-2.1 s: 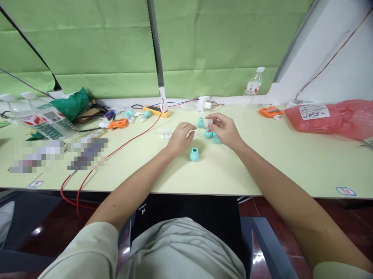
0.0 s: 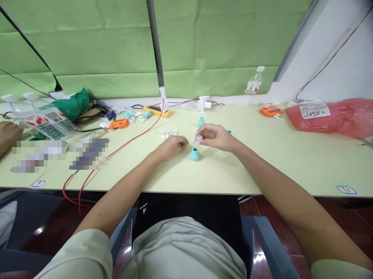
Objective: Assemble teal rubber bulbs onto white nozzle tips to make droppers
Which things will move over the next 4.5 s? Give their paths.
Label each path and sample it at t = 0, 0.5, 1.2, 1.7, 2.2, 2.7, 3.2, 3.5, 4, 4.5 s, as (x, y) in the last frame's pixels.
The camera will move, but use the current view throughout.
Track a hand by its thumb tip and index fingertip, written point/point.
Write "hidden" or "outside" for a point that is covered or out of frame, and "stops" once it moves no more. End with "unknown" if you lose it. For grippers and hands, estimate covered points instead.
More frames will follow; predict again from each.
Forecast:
teal rubber bulb: (195, 155) (195, 155) (197, 152) (197, 153) (199, 153) (194, 147) (193, 146) (192, 145) (191, 141) (191, 142)
left hand: (183, 147)/(189, 147) (188, 154)/(191, 145) (200, 155)/(202, 153) (201, 154)/(201, 155) (202, 153)/(201, 155) (201, 145)/(199, 151) (200, 146)/(198, 150) (198, 146)/(196, 146) (196, 144)/(195, 142) (195, 144)/(194, 141)
right hand: (198, 143)/(199, 138) (203, 141)/(201, 136) (203, 147)/(197, 151) (203, 146)/(203, 152) (196, 145)/(205, 149) (203, 140)/(200, 141) (201, 140)/(210, 145) (196, 136)/(211, 145) (199, 137)/(201, 141) (198, 136)/(205, 143)

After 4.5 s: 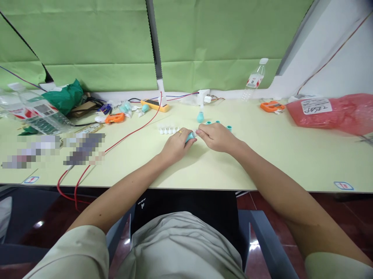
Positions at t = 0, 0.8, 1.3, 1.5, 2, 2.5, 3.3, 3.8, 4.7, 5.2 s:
teal rubber bulb: (190, 137) (194, 143) (196, 143) (196, 143) (198, 145) (201, 145) (204, 147) stops
white nozzle tip: hidden (176, 129) (175, 128) (185, 128) (190, 131) (190, 131) (192, 132) (193, 130) (191, 133) (191, 132)
left hand: (194, 139)/(192, 136) (175, 129)/(179, 125) (179, 127)/(182, 127) (183, 124)/(183, 125) (186, 129)/(190, 129) (187, 130)/(190, 130) (186, 134)/(192, 132) (182, 142)/(183, 140) (192, 135)/(191, 135) (190, 134)/(192, 133)
right hand: (197, 132)/(204, 139) (197, 139)/(197, 139) (198, 140)/(196, 140) (198, 140)/(195, 140) (197, 140)/(192, 141) (192, 138)/(196, 141) (189, 136)/(192, 136) (192, 133)/(194, 132) (191, 136)/(191, 135) (192, 136)/(191, 135)

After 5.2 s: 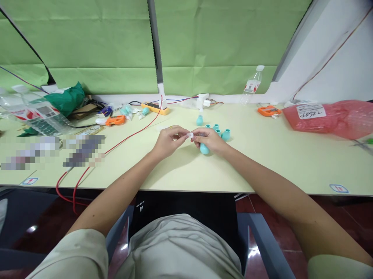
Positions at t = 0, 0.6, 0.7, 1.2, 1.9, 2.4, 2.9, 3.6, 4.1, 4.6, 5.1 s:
teal rubber bulb: (205, 149) (204, 149) (204, 149) (205, 148) (205, 143) (205, 141) (205, 146) (204, 146) (199, 148) (194, 147) (199, 140)
left hand: (190, 137)/(192, 136) (188, 136)/(193, 136) (188, 136)/(192, 136) (187, 138)/(189, 139) (188, 139)/(189, 141) (191, 141)/(187, 141) (193, 141)/(187, 139) (192, 138)/(189, 136) (186, 132)/(185, 129) (189, 134)/(187, 128) (189, 137)/(188, 132)
right hand: (191, 139)/(191, 138) (191, 138)/(191, 137) (191, 138)/(191, 137) (191, 139)/(190, 138) (192, 139)/(189, 140) (192, 140)/(189, 142) (192, 140)/(191, 141) (191, 139)/(190, 140) (193, 142)/(192, 130) (188, 144)/(186, 140) (189, 141)/(193, 137)

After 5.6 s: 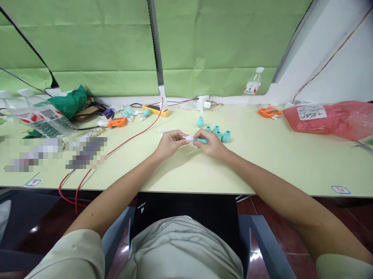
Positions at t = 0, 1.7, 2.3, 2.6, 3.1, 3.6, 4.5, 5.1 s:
teal rubber bulb: (202, 141) (203, 137) (189, 123) (192, 123) stops
clear plastic dropper tube: (194, 139) (193, 134) (190, 115) (193, 116) stops
white nozzle tip: (188, 139) (187, 133) (191, 122) (193, 118) (195, 112) stops
left hand: (192, 142)/(189, 140) (189, 135)/(188, 133) (194, 114)/(190, 113) (200, 115)/(192, 112) (200, 115)/(194, 113) (198, 114)/(193, 113) (199, 117)/(193, 115) (170, 128)/(174, 127)
right hand: (193, 143)/(195, 141) (193, 136)/(191, 136) (226, 110)/(222, 116) (224, 112)/(220, 118) (223, 113)/(219, 119) (221, 115)/(217, 120) (220, 115)/(216, 120) (220, 121)/(218, 125)

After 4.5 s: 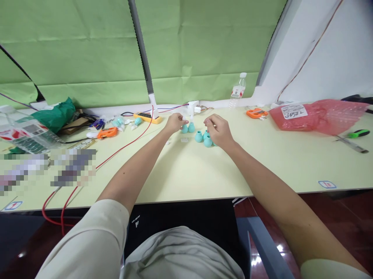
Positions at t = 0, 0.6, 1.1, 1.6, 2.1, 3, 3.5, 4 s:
white nozzle tip: hidden (166, 142) (167, 142) (179, 147) (183, 153) (183, 153) (185, 153) (186, 153)
left hand: (189, 123)/(184, 121) (160, 136)/(165, 134) (166, 143)/(171, 140) (177, 144)/(180, 143) (176, 148)/(183, 143) (177, 146)/(181, 147) stops
right hand: (208, 121)/(205, 126) (210, 126)/(208, 130) (205, 127)/(204, 133) (197, 135)/(197, 137) (193, 140)/(193, 143) (186, 152)/(187, 152) (187, 152)/(189, 152) (189, 153)/(190, 151)

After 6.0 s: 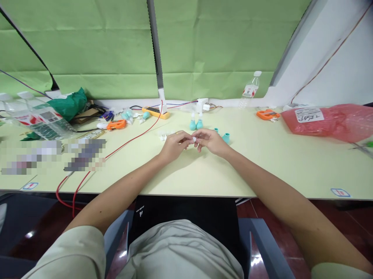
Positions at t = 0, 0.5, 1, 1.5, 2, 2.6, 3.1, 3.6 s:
white nozzle tip: (194, 139) (194, 139) (195, 139) (194, 140) (194, 137) (189, 147) (186, 150) (185, 151)
left hand: (193, 141)/(192, 143) (193, 141)/(194, 141) (196, 140)/(192, 142) (198, 139)/(192, 141) (195, 136)/(192, 138) (187, 150)/(192, 144) (189, 151)/(189, 149) (174, 132)/(177, 129)
right hand: (193, 141)/(193, 138) (195, 140)/(194, 138) (195, 140)/(194, 139) (195, 141)/(194, 139) (194, 138)/(193, 136) (197, 141)/(194, 141) (217, 131)/(216, 132) (214, 138)/(212, 136)

